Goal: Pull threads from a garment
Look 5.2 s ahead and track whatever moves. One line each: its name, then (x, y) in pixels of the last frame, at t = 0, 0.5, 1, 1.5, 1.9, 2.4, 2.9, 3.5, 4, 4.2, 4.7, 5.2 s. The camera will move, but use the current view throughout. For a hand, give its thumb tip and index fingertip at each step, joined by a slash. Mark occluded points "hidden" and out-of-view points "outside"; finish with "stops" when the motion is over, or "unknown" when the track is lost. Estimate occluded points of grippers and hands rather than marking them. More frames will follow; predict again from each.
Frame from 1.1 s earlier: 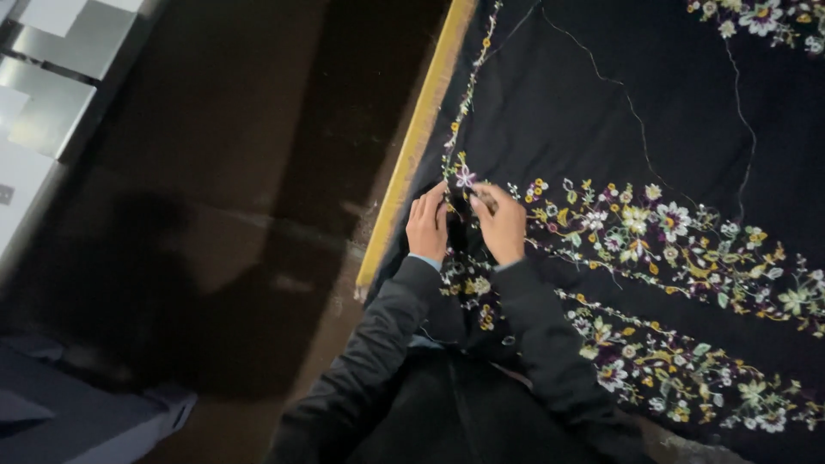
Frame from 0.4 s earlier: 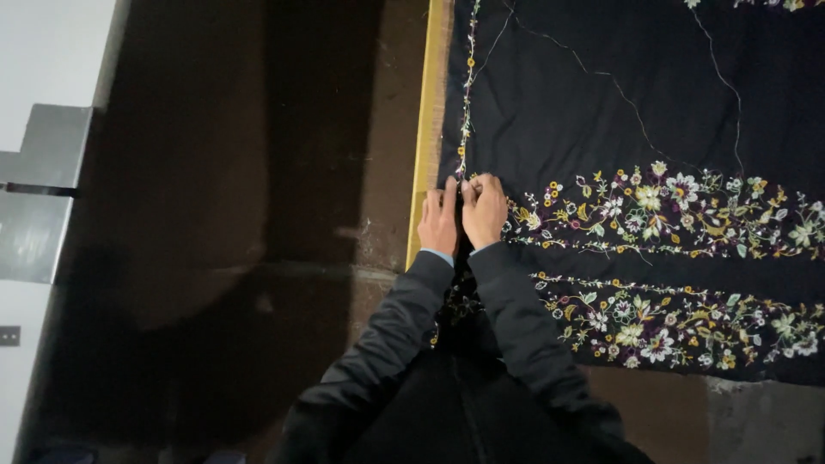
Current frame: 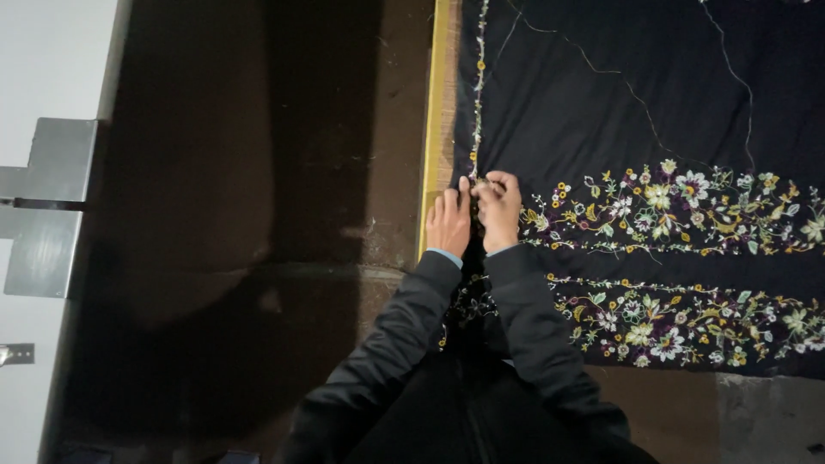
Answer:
black floral embroidered garment: (639, 160) (632, 157) (636, 154) (633, 157) (634, 159) (635, 165) (637, 164) (642, 161) (632, 162) (628, 167) (633, 159) (612, 151)
left hand: (456, 201)/(466, 178) (468, 161)/(445, 139) (476, 159)/(465, 164) (471, 156)/(462, 161) (477, 185)/(462, 187) (463, 180)/(453, 184) (454, 178)/(447, 176) (453, 176)/(444, 172) (451, 173)/(444, 171) (450, 171)/(443, 168) (457, 160)/(442, 154) (431, 142)/(427, 138)
right hand: (480, 185)/(489, 177) (473, 189)/(468, 196) (479, 195)/(474, 198) (498, 209)/(494, 206) (479, 221)/(483, 226) (479, 238)/(476, 236) (495, 202)/(491, 206) (477, 182)/(478, 184) (477, 175)/(473, 182) (479, 206)/(472, 212) (475, 161)/(477, 156) (454, 136)/(452, 147)

